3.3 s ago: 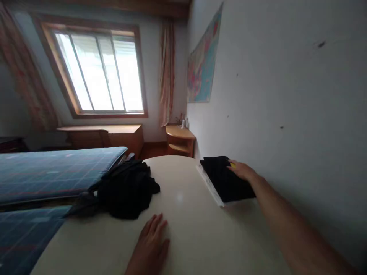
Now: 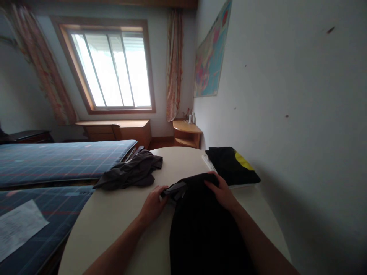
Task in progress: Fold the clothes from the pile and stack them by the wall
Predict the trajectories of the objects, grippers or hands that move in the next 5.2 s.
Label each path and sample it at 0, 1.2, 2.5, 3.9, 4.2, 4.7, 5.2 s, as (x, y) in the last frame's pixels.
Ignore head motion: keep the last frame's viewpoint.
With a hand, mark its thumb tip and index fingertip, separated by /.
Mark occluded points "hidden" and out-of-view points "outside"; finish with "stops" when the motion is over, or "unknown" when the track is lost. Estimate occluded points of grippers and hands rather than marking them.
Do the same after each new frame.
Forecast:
black Nike T-shirt: (202, 222) (207, 217) (184, 237) (163, 216) (161, 212) (159, 205) (162, 198)
left hand: (168, 193)/(170, 188) (163, 185)/(163, 177) (186, 216)/(188, 191) (140, 180)/(140, 176) (149, 179)/(146, 170) (162, 207)/(162, 201) (166, 195)/(162, 179)
right hand: (205, 179)/(205, 177) (210, 171)/(208, 171) (189, 194)/(185, 184) (197, 208)/(202, 205) (203, 180)/(203, 178) (195, 202)/(194, 183) (199, 203)/(199, 190)

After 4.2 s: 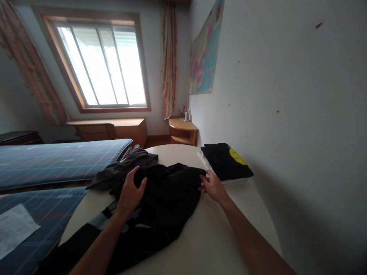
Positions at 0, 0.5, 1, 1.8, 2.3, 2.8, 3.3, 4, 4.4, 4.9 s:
black Nike T-shirt: (156, 210) (154, 203) (157, 196) (161, 187) (163, 189) (160, 189) (165, 196) (166, 191) (165, 187) (165, 184)
left hand: (144, 178)/(140, 168) (157, 205)/(158, 199) (161, 193)/(157, 177) (157, 185)/(156, 189) (153, 181)/(152, 189) (148, 183)/(146, 185) (154, 184)/(152, 184) (172, 214)/(175, 214) (168, 206)/(170, 195) (159, 202)/(165, 196)
right hand: (198, 177)/(198, 174) (191, 199)/(189, 180) (194, 200)/(194, 187) (202, 175)/(203, 167) (211, 166)/(209, 163) (191, 186)/(197, 179) (207, 166)/(206, 170) (202, 175)/(201, 170) (185, 194)/(180, 193) (196, 180)/(193, 179)

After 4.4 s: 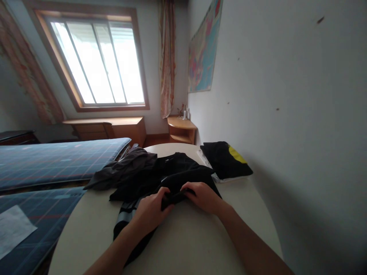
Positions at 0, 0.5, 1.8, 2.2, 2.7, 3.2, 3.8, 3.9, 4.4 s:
black Nike T-shirt: (164, 186) (164, 183) (167, 218) (170, 223) (167, 225) (170, 223) (168, 228) stops
left hand: (168, 205)/(170, 194) (159, 201)/(164, 195) (156, 225)/(154, 213) (161, 207)/(159, 192) (157, 202)/(156, 191) (169, 185)/(166, 176) (166, 188)/(166, 177) (167, 190)/(171, 178) (179, 201)/(181, 186)
right hand: (185, 193)/(180, 191) (196, 178)/(192, 178) outside/(187, 233) (198, 207)/(197, 201) (209, 165)/(207, 160) (188, 192)/(190, 181) (201, 188)/(200, 180) (204, 188)/(202, 180) (205, 188)/(203, 181)

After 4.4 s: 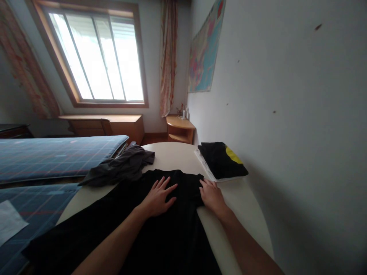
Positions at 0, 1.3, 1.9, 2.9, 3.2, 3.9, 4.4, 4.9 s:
black Nike T-shirt: (163, 228) (162, 229) (163, 229) (160, 222) (158, 222) (163, 212) (163, 216) (164, 217)
left hand: (174, 199)/(177, 185) (163, 186)/(168, 181) (170, 191)/(175, 182) (146, 175)/(148, 166) (135, 176)/(137, 170) (158, 168)/(159, 160) (176, 188)/(174, 175) (175, 190)/(179, 181)
right hand: (201, 187)/(199, 180) (188, 206)/(186, 198) (189, 207)/(183, 197) (178, 201)/(181, 185) (182, 203)/(184, 185) (178, 184)/(181, 172) (199, 178)/(200, 178) (202, 180)/(202, 179)

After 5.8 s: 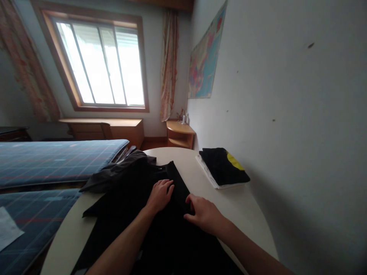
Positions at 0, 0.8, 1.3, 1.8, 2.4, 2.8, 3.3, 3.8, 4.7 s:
black Nike T-shirt: (158, 225) (156, 225) (163, 220) (179, 213) (182, 215) (179, 222) (175, 226) (172, 219) (172, 220)
left hand: (173, 185)/(174, 182) (166, 185)/(168, 180) (176, 180)/(178, 176) (178, 180)/(175, 175) (176, 179)/(176, 175) (189, 189)/(188, 186) (185, 192)/(185, 185) (181, 189)/(182, 182) (195, 224)/(193, 203)
right hand: (188, 216)/(186, 207) (175, 234)/(169, 206) (178, 212)/(180, 192) (186, 195)/(187, 181) (199, 196)/(205, 201) (219, 234)/(211, 222) (217, 274)/(197, 226) (213, 251)/(199, 228) (198, 207)/(194, 200)

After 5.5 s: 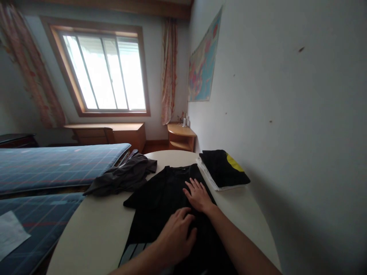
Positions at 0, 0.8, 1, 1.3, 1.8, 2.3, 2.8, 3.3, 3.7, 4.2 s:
black Nike T-shirt: (171, 218) (171, 223) (172, 224) (174, 226) (176, 228) (180, 224) (180, 225) (181, 224) stops
left hand: (192, 229)/(194, 217) (139, 173)/(138, 177) (155, 180)/(153, 178) (153, 193)/(154, 186) (149, 195)/(152, 195) (149, 197)/(152, 198) (153, 213)/(151, 201) (143, 205)/(151, 195) (151, 199)/(149, 207) (147, 202)/(146, 204)

